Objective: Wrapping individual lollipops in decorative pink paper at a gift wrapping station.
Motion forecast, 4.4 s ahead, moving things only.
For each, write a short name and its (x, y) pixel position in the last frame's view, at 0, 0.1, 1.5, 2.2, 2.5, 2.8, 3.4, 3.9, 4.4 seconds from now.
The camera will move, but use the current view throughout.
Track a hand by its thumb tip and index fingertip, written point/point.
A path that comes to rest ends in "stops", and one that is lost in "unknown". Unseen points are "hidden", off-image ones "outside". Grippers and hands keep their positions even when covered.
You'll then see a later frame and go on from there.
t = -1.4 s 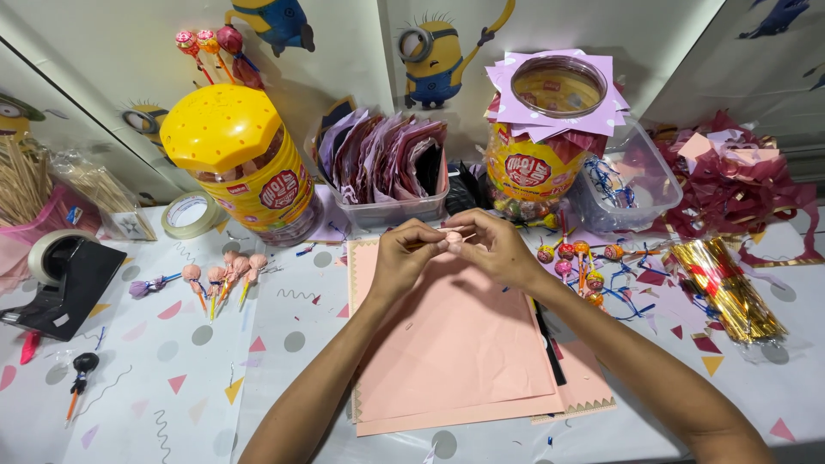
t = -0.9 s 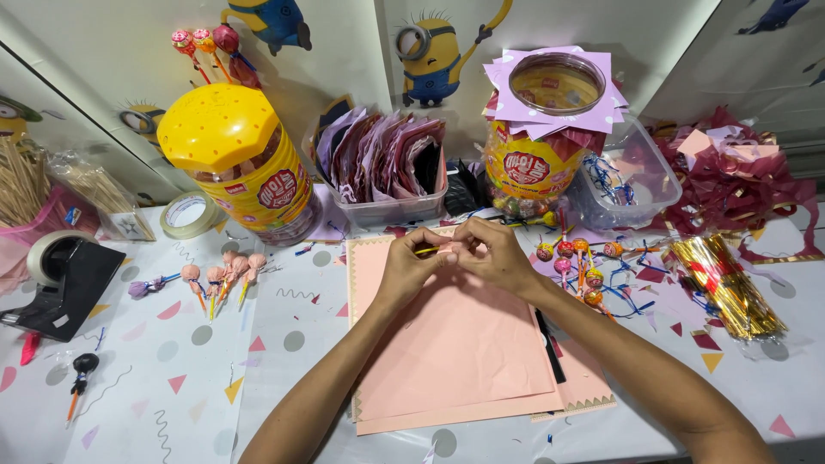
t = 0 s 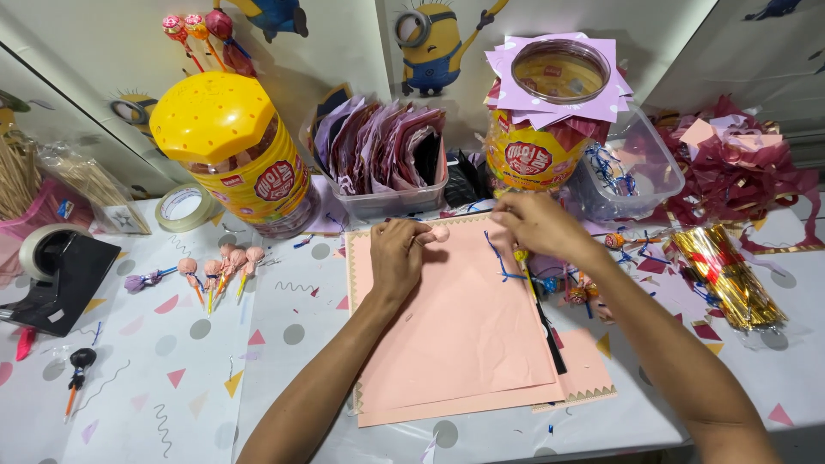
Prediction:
pink paper-wrapped lollipop: (438, 233) (436, 231) (427, 227) (424, 225) (428, 226) (435, 227) (437, 219) stops
thin metallic twist tie: hidden hidden (623, 123) (578, 133) (437, 223) (430, 239) (432, 232) (431, 224) hidden
left hand: (435, 234)/(429, 236) (430, 231)/(426, 237) (417, 222)/(420, 237) (421, 222)/(426, 226) (418, 223)/(424, 231) (422, 224)/(422, 221) (427, 225)/(427, 223) (420, 224)/(428, 223) (435, 235)/(435, 226)
right hand: (496, 214)/(492, 218) (522, 210)/(518, 213) (622, 135)/(625, 121) (577, 122)/(574, 110) (437, 225)/(436, 220) (428, 228)/(424, 229) (431, 232)/(430, 234) (435, 216)/(430, 225) (436, 228)/(434, 237)

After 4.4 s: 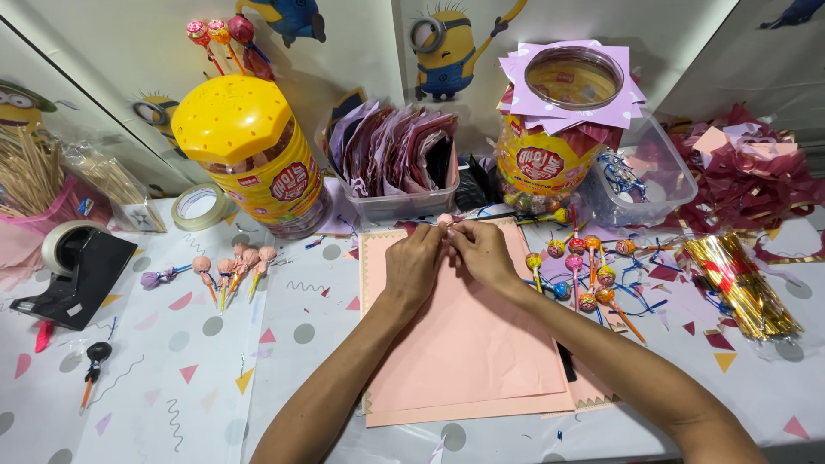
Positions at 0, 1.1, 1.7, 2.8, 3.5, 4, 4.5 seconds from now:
pink paper-wrapped lollipop: (445, 222) (434, 260) (430, 262) (318, 241) (244, 255) stops
left hand: (445, 239)/(445, 231) (437, 244)/(408, 199) (448, 268)/(443, 238) (338, 240)/(334, 232) (253, 254)/(227, 229) (385, 272)/(381, 244) (421, 229)/(431, 202)
right hand: (446, 233)/(444, 242) (448, 262)/(454, 269) (449, 262)/(450, 267) (433, 275)/(427, 275) (423, 294)/(416, 289) (420, 309)/(406, 272) (418, 310)/(409, 275)

